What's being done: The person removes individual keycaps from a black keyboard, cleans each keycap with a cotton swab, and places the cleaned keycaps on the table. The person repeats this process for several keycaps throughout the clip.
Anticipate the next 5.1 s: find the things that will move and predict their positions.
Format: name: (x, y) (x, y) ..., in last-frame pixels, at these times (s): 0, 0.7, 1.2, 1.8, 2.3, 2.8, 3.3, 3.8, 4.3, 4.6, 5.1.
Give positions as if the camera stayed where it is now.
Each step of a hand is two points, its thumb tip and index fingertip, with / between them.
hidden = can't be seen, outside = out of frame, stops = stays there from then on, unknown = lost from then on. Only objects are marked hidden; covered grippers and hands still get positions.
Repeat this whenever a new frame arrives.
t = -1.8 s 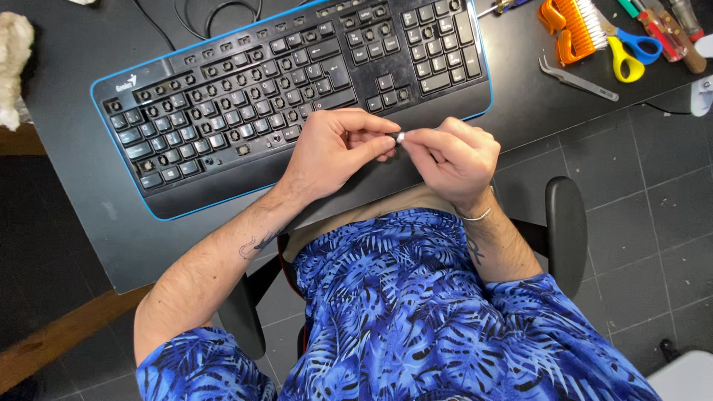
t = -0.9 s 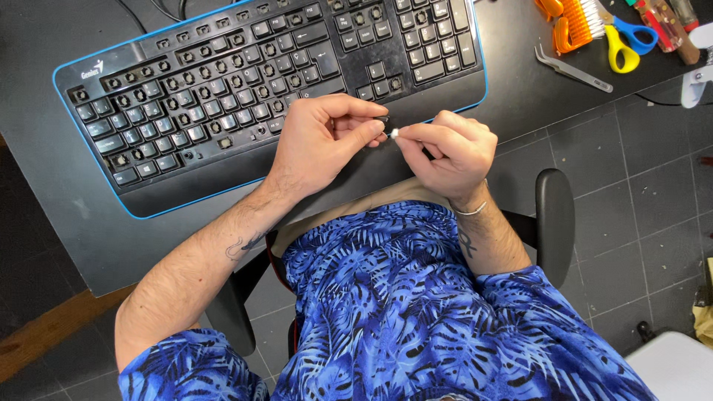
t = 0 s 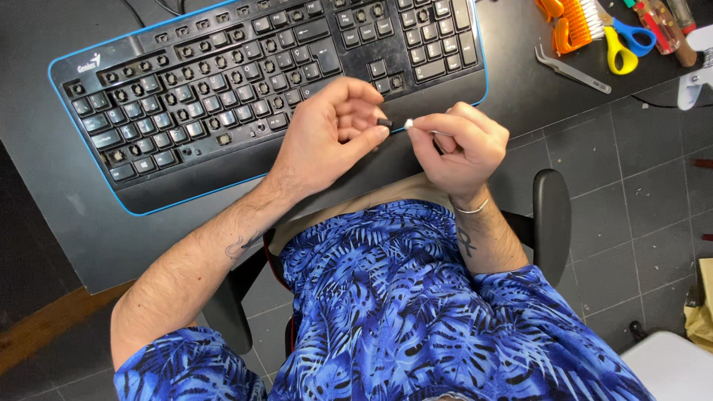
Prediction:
white cotton swab: (411, 125) (393, 135) (390, 133) (394, 130) (393, 133) (393, 135) (396, 133) (416, 124) (396, 132) (396, 127) (396, 122)
left hand: (380, 133)/(380, 96) (380, 131)/(387, 113) (377, 128)/(385, 112) (380, 132)/(387, 118) (379, 133)/(386, 119) (379, 132)/(386, 118) (382, 133)/(390, 118) (375, 135)/(391, 122) (375, 128)/(385, 109) (382, 135)/(389, 117) (382, 135)/(388, 119)
right hand: (412, 116)/(417, 124) (399, 124)/(400, 135) (401, 123)/(397, 135) (405, 118)/(402, 133) (402, 123)/(400, 137) (400, 125)/(400, 137) (403, 123)/(401, 135) (415, 118)/(422, 124) (401, 124)/(403, 133) (405, 121)/(402, 131) (407, 114)/(403, 126)

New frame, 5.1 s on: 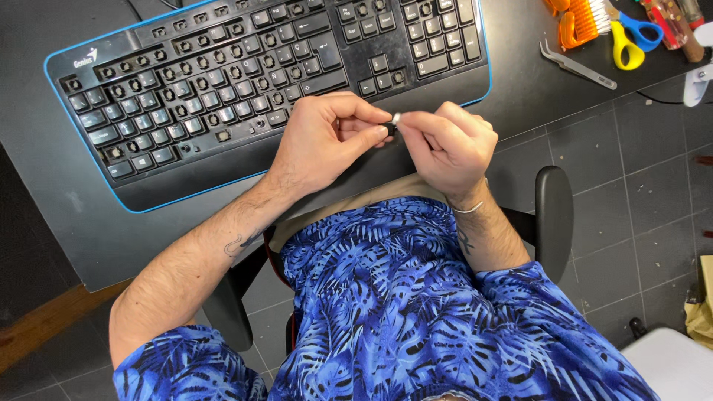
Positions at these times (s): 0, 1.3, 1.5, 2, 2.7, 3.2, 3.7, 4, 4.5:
white cotton swab: (398, 118) (402, 124) (400, 122) (392, 128) (397, 122) (398, 128) (388, 135) (390, 135) (397, 124)
black keycap: (389, 128) (382, 107) (385, 109) (389, 117) (390, 128) (385, 123) (385, 129) (384, 129) (386, 124)
left hand: (383, 132)/(390, 115) (371, 105)/(382, 92) (373, 109)/(384, 96) (377, 120)/(387, 101) (383, 131)/(394, 116) (382, 134)/(389, 107) (380, 138)/(394, 118) (379, 137)/(393, 117) (384, 135)/(389, 110)
right hand: (409, 110)/(405, 122) (411, 115)/(408, 126) (406, 114)/(404, 124) (400, 122)/(397, 131) (408, 114)/(404, 126) (403, 120)/(403, 131) (398, 127)/(396, 138) (396, 126)/(399, 137) (405, 116)/(405, 126)

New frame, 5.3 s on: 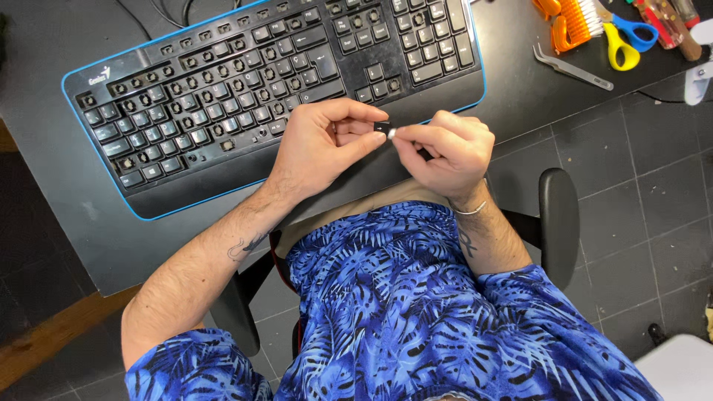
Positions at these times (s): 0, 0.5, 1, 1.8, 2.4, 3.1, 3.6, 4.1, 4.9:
white cotton swab: (393, 134) (439, 112) (457, 104) (445, 106) (437, 107) (443, 109) stops
black keycap: (382, 128) (322, 87) (399, 86) (399, 82) hidden hidden (400, 87) stops
left hand: (384, 138)/(385, 113) (323, 93)/(326, 79) (395, 93)/(398, 84) (404, 89)/(403, 81) (397, 91)/(397, 80) (392, 114)/(405, 90) (354, 8)/outside outside outside
right hand: (398, 125)/(400, 134) (440, 104)/(445, 115) (457, 97)/(463, 103) (447, 100)/(452, 106) (440, 103)/(443, 107) (442, 106)/(450, 107) (447, 112)/(450, 110) stops

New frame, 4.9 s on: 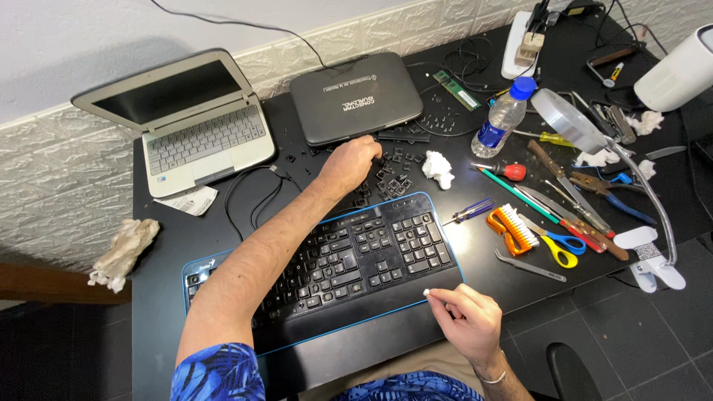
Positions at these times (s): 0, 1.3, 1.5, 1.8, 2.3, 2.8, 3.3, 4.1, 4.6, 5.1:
white cotton swab: (428, 293) (419, 296) (405, 299) (391, 308) (388, 312) stops
left hand: (364, 158)/(378, 159) (377, 304)/(381, 287) (379, 305)/(380, 287) (377, 308)/(379, 295) (379, 310)/(381, 297) (376, 308)/(379, 298) (378, 314)/(381, 304) (375, 313)/(379, 302) stops
right hand: (430, 293)/(430, 294) (419, 292)/(420, 294) (406, 295)/(409, 297) (397, 303)/(395, 308) (394, 309)/(392, 313) stops

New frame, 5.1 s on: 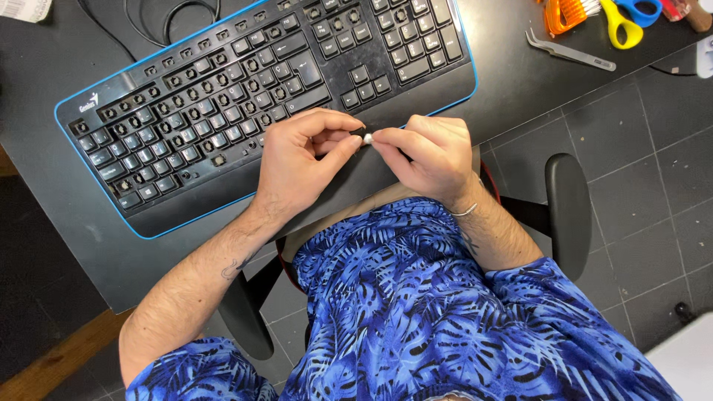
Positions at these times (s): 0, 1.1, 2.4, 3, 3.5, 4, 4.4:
white cotton swab: (369, 139) (391, 129) (376, 141) (376, 143) (382, 133) (372, 138) (370, 139)
left hand: (359, 140)/(360, 121) (359, 141)/(357, 125) (359, 142)/(366, 134) (358, 141)/(367, 136) (350, 136)/(355, 117) stops
right hand: (379, 133)/(376, 138) (392, 121)/(393, 128) (376, 133)/(383, 140) (377, 134)/(380, 141) (382, 126)/(383, 122) (380, 129)/(373, 134) (374, 140)/(373, 139)

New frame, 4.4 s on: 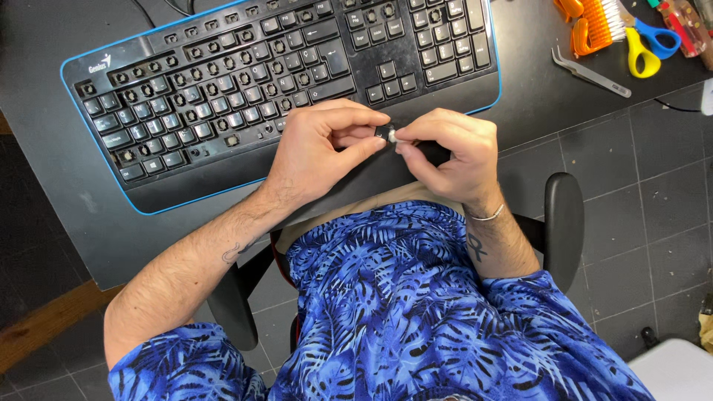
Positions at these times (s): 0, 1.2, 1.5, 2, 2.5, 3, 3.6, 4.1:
right hand: (398, 137)/(398, 136) (410, 124)/(406, 131) (408, 129)/(405, 134) (397, 141)/(394, 149) (413, 128)/(410, 135) (408, 134)/(406, 142) (411, 133)/(410, 141) (404, 134)/(402, 139)

